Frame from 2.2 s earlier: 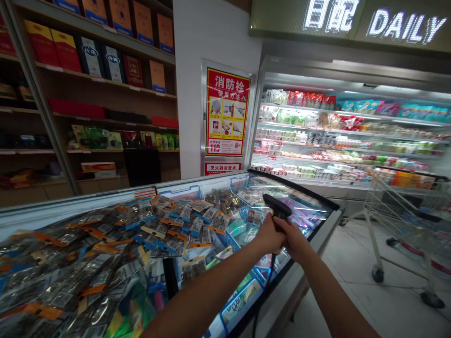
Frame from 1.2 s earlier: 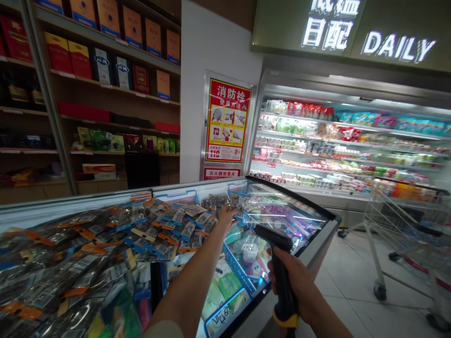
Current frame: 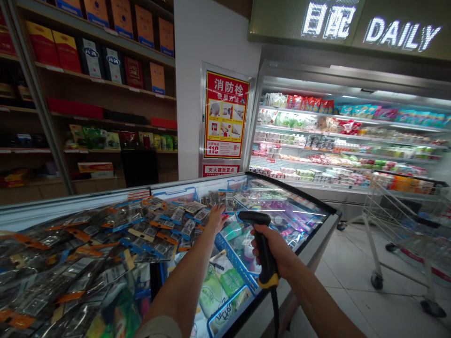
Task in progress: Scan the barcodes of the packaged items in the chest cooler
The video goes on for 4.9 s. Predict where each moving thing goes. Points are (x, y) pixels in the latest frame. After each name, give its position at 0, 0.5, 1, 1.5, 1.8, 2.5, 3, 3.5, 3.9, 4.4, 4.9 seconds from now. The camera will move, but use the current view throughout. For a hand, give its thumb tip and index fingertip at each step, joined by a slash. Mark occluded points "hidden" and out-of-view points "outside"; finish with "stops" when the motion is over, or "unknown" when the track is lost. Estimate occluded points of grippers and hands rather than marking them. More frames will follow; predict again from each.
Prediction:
black and yellow barcode scanner: (264, 246) (296, 243) (321, 241) (296, 251) (286, 258) (269, 261) (273, 250) (288, 242) (279, 248) (279, 260) (259, 261)
small clear packet with barcode label: (223, 210) (235, 205) hidden hidden hidden hidden hidden hidden hidden hidden hidden
small clear packet with orange header: hidden hidden hidden hidden (225, 229) (224, 206) (224, 205) (235, 201) (231, 208) stops
left hand: (225, 206)/(223, 204) (235, 206)/(234, 204) (243, 210)/(241, 202) (224, 219)/(218, 220) (226, 224)/(221, 219) (226, 203)/(224, 202) (226, 203)/(224, 202) (233, 208)/(235, 200) (205, 202)/(205, 198) unknown
right hand: (256, 226)/(253, 234) (288, 225)/(288, 232) (311, 226)/(312, 231) (287, 234)/(286, 238) (276, 238)/(275, 244) (260, 238)/(257, 244) (265, 231)/(264, 238) (282, 225)/(281, 231) (272, 230)/(271, 235) (270, 237)/(268, 243) (251, 239)/(248, 246)

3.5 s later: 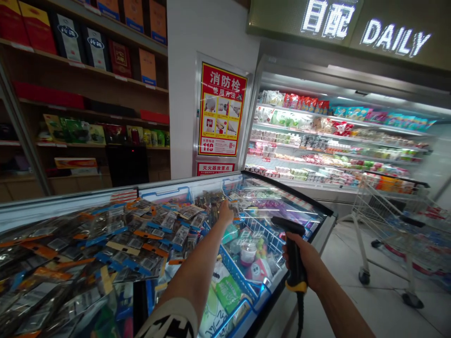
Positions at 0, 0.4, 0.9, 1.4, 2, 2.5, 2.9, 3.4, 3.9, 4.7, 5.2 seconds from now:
black and yellow barcode scanner: (293, 252) (285, 261) (287, 277) (264, 279) (266, 262) (293, 254) (295, 258) (281, 286) (270, 288) (268, 279) (267, 280)
small clear packet with orange header: (233, 205) (230, 214) (230, 214) (230, 214) (230, 214) hidden hidden hidden hidden hidden hidden
left hand: (230, 211)/(232, 202) (200, 206)/(200, 201) unknown
right hand: (286, 233)/(285, 239) (276, 240)/(275, 245) (276, 250)/(273, 256) (254, 252)/(252, 260) (257, 242)/(255, 248) (286, 238)/(284, 242) (287, 240)/(285, 244) (271, 257)/(266, 266) (259, 256)/(255, 268) (257, 250)/(255, 260) (256, 251)/(253, 260)

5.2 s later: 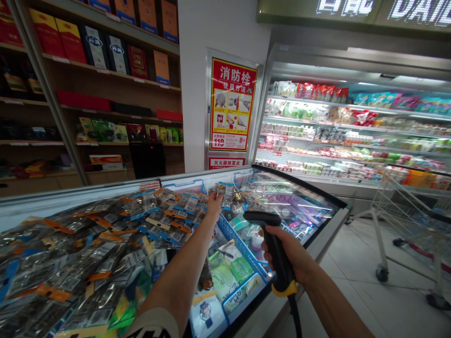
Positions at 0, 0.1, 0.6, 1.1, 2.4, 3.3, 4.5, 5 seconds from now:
black and yellow barcode scanner: (275, 251) (273, 249) (273, 249) (272, 248) (286, 234) (292, 240) (277, 247) (276, 247)
small clear packet with blue header: (225, 195) (225, 195) (225, 195) (224, 195) (226, 197) (256, 210) hidden hidden
small clear packet with barcode label: hidden hidden hidden hidden hidden hidden (213, 209) (223, 194)
left hand: (223, 195)/(221, 192) (224, 195)/(222, 192) (224, 195)/(223, 192) (226, 195)/(224, 192) (227, 196)/(226, 194) (240, 204)/(236, 198) (219, 223)/(215, 217) (229, 200)/(226, 199)
right hand: (266, 228)/(263, 236) (265, 227)/(263, 235) (264, 226)/(262, 235) (264, 224)/(260, 234) (272, 210)/(270, 221) (286, 220)/(284, 227) (270, 227)/(269, 234) (268, 224)/(265, 232)

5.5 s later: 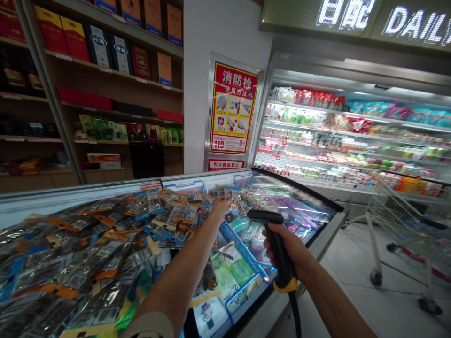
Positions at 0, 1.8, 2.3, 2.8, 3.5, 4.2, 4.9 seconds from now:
black and yellow barcode scanner: (276, 249) (302, 245) (311, 245) (295, 254) (260, 233) (246, 220) (249, 225)
small clear packet with barcode label: (225, 196) (234, 194) hidden hidden hidden hidden hidden
right hand: (268, 224)/(265, 234) (295, 225)/(292, 232) (299, 234)/(303, 234) (285, 233)/(281, 239) (254, 214)/(252, 220) (241, 200)/(238, 209) (243, 205)/(240, 214)

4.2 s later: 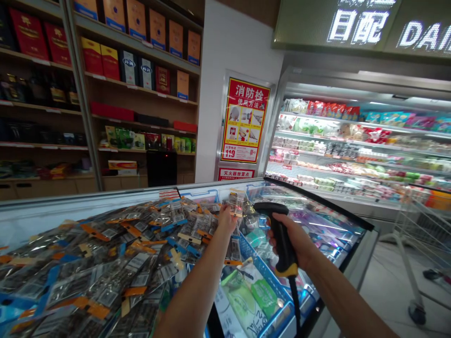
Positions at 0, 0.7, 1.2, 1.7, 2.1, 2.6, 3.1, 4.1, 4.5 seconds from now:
black and yellow barcode scanner: (280, 237) (285, 243) (336, 252) (360, 273) (351, 272) (336, 277) (330, 276) (312, 279) (309, 275)
small clear packet with tan header: (236, 203) (235, 202) (247, 206) (271, 211) (283, 220) hidden hidden hidden hidden
left hand: (232, 206)/(228, 204) (230, 206)/(228, 204) (244, 208)/(240, 200) (277, 221)/(273, 214) (278, 223)/(280, 215) (247, 221)/(242, 225) (248, 224)/(245, 217) (250, 213)/(249, 212) (250, 212)/(248, 211)
right hand: (273, 214)/(270, 223) (275, 220)/(274, 229) (324, 230)/(323, 237) (347, 250)/(345, 255) (341, 250)/(339, 255) (324, 252)/(322, 258) (319, 250)/(317, 258) (298, 249)/(296, 259) (294, 245)/(293, 256)

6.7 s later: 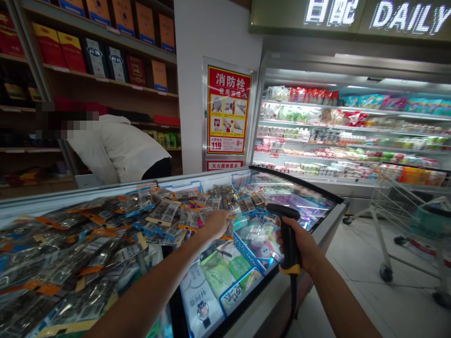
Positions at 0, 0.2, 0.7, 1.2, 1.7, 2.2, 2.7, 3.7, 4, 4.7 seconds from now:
black and yellow barcode scanner: (288, 237) (290, 237) (291, 238) (288, 238) (273, 251) (270, 245) (290, 231) (289, 228) (281, 233) (260, 244)
small clear packet with orange header: (228, 228) (226, 230) (231, 235) (232, 221) (229, 200) (228, 197) (231, 199) hidden hidden hidden
small clear packet with dark contents: hidden hidden hidden hidden hidden hidden hidden hidden (207, 218) (213, 202)
left hand: (229, 222)/(235, 221) (236, 225)/(238, 222) (237, 224)/(228, 217) (237, 207)/(231, 212) (227, 194)/(225, 197) (226, 193)/(224, 196) (228, 195)/(227, 196) (236, 201)/(234, 199) (212, 215)/(207, 211) (212, 205)/(211, 193)
right hand: (282, 218)/(279, 225) (285, 219)/(282, 225) (284, 219)/(283, 225) (281, 219)/(279, 226) (265, 227)/(261, 235) (263, 221)/(258, 230) (284, 213)/(280, 219) (285, 213)/(282, 217) (276, 216)/(273, 221) (252, 224)/(249, 231)

